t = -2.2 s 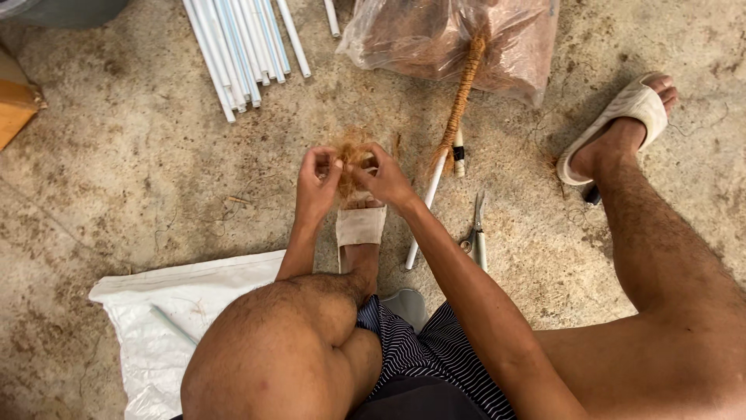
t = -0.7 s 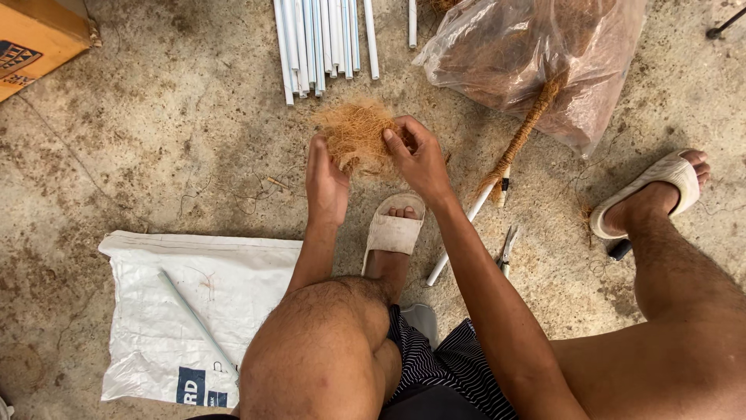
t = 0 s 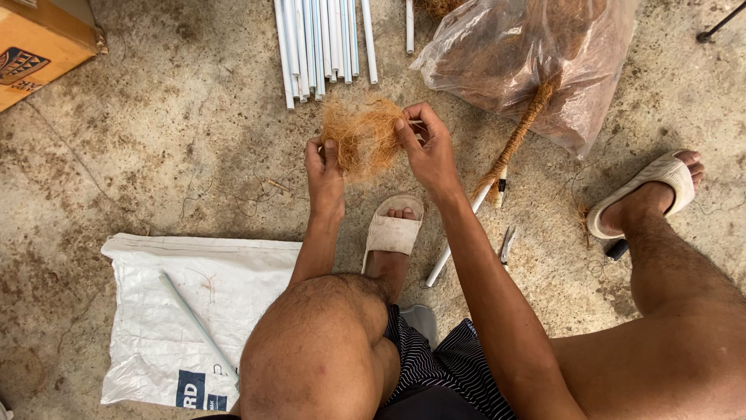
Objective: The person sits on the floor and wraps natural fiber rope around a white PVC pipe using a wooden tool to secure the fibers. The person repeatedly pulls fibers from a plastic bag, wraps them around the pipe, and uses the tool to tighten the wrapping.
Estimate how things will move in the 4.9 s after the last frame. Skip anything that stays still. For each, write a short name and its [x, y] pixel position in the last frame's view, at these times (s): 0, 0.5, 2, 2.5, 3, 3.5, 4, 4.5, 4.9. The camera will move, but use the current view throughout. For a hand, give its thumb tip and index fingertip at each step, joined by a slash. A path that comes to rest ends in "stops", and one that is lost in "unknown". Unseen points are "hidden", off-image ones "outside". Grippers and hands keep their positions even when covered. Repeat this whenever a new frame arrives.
bunch of brown coconut fiber: [362, 136] [454, 102] [383, 121] [433, 95] [389, 101] [367, 108] [377, 113] [381, 122] [451, 87]
small tuft of coconut fiber: hidden [336, 170] [317, 141] stops
left hand: [332, 140]/[336, 139] [333, 175]/[319, 171] [383, 136]/[377, 121] [314, 128]/[316, 137] [371, 129]/[370, 113] [375, 108]/[369, 122] [372, 105]/[371, 97] [321, 85]/[333, 85] [334, 116]/[346, 126]
right hand: [399, 124]/[397, 128] [481, 89]/[476, 93] [386, 146]/[396, 104] [456, 107]/[448, 114] [406, 123]/[407, 120] [397, 131]/[402, 124] [398, 133]/[398, 143] [404, 142]/[401, 159] [457, 106]/[443, 120]

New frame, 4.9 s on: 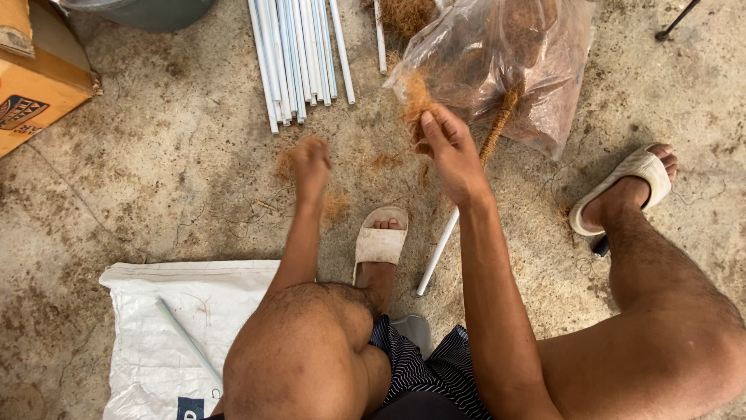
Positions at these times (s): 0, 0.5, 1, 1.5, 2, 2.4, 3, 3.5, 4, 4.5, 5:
bunch of brown coconut fiber: [417, 103] [380, 127] [368, 128] [385, 133] [380, 145] [375, 144] [376, 145] [385, 140] [500, 108] [367, 138] [365, 143]
left hand: [316, 139]/[329, 148] [381, 132]/[381, 121] [372, 135]/[370, 122] [367, 132]/[372, 135] [365, 141]/[372, 134] [361, 139]/[365, 127] [372, 153]/[363, 132] [381, 151]/[373, 131] [319, 127]/[334, 126] [344, 126]/[375, 118] [333, 136]/[363, 121]
right hand: [425, 119]/[413, 133] [392, 133]/[384, 149] [381, 144]/[377, 153] [398, 127]/[394, 140] [389, 137]/[380, 143] [382, 157]/[379, 151] [397, 139]/[396, 131] [403, 136]/[394, 130] [509, 101]/[498, 98] [377, 130]/[376, 140] [370, 160]/[375, 142]

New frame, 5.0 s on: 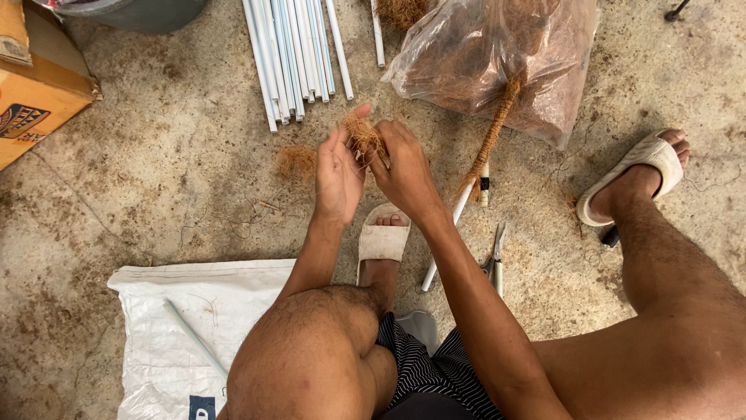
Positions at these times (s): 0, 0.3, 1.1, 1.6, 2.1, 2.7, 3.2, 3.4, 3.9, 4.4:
bunch of brown coconut fiber: [364, 138] [364, 143] [378, 151] hidden hidden [410, 136] [419, 124] [433, 127] [431, 119] [427, 126]
left hand: [329, 132]/[360, 115] [345, 130]/[371, 121] [359, 132]/[390, 116] [373, 133]/[389, 116] [368, 141]/[395, 130] [405, 157]/[418, 164] [409, 162]/[423, 163] [407, 165]/[416, 182] [421, 147]/[418, 144] [410, 139]/[405, 134]
right hand: [370, 155]/[374, 135] [365, 158]/[365, 135] [399, 125]/[387, 99] [398, 111]/[400, 85] [402, 112]/[408, 87] [405, 137]/[387, 151] [418, 114]/[401, 133] [452, 94]/[430, 111] [435, 105]/[410, 123] [432, 103]/[412, 120]

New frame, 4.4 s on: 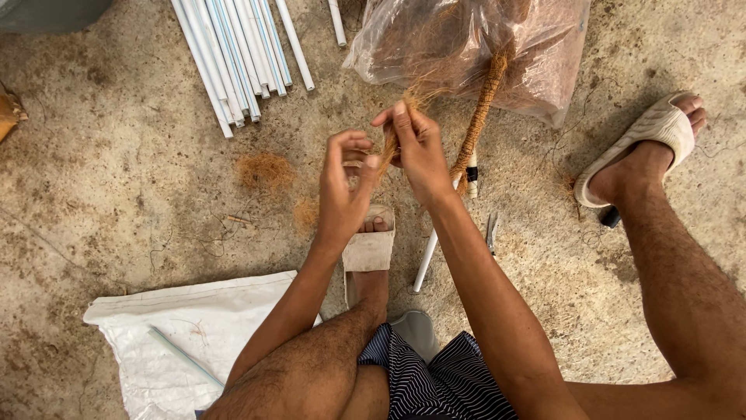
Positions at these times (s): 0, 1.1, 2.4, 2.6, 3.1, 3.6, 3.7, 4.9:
bunch of brown coconut fiber: [394, 135] [402, 128] [374, 153] [386, 156] [373, 172] [362, 187] [364, 181] [450, 197]
left hand: [373, 158]/[368, 148] [397, 186]/[386, 184] [374, 186]/[384, 176] [377, 184]/[384, 189] [346, 197]/[351, 194] [339, 188]/[340, 193] [335, 187]/[336, 190] [435, 223]/[429, 235]
right hand: [396, 108]/[376, 126] [393, 111]/[380, 120] [389, 121]/[376, 99] [376, 167]/[375, 165] [340, 192]/[347, 185] [387, 181]/[387, 186] [395, 175]/[392, 177] [462, 173]/[465, 169]

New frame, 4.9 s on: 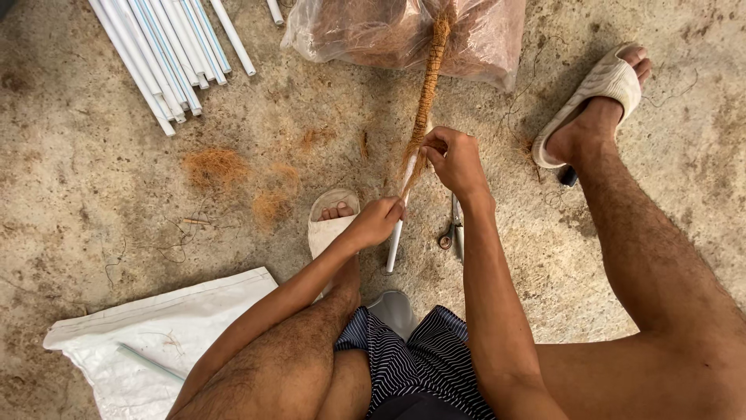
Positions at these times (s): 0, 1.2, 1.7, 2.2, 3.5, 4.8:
bunch of brown coconut fiber: [414, 175] [402, 166] [387, 171] [350, 135] [468, 283] [437, 151]
left hand: [403, 203]/[399, 217] [397, 172]/[395, 186] [380, 168]/[378, 185] [329, 124]/[328, 146] [473, 375]/[424, 268] [429, 77]/[451, 177]
right hand: [421, 149]/[423, 144] [403, 176]/[405, 180] [389, 161]/[398, 161] [395, 167]/[414, 146] [518, 258]/[474, 228] [482, 133]/[473, 142]

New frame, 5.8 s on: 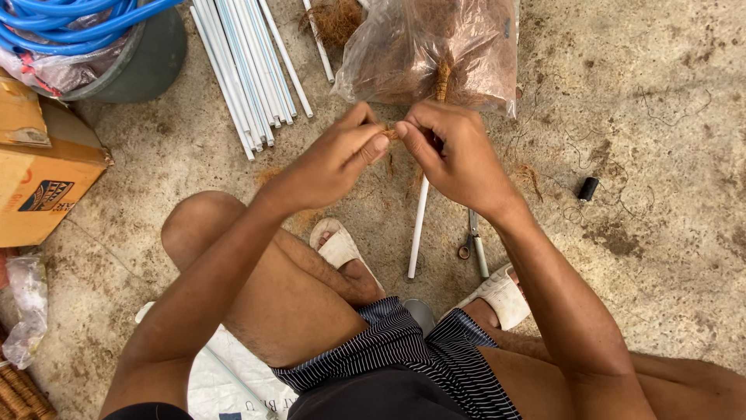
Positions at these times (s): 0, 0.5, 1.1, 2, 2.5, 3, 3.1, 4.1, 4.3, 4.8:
bunch of brown coconut fiber: [390, 133] [372, 145] [353, 158] [353, 150] [340, 127] [361, 127] [374, 138] [422, 167] [421, 165] [419, 162]
left hand: [389, 143]/[372, 163] [362, 179]/[329, 202] [342, 159]/[350, 174] [342, 153]/[339, 174] [330, 128]/[335, 151] [361, 141]/[362, 147] [376, 149]/[379, 153] [421, 174]/[418, 174] stops
right hand: [401, 134]/[412, 152] [360, 186]/[375, 170] [356, 170]/[379, 170] [360, 149]/[373, 166] [373, 117]/[371, 141] [427, 114]/[409, 49] [401, 126]/[377, 91] [429, 163]/[430, 160] [428, 161]/[430, 156] [425, 157]/[433, 154]

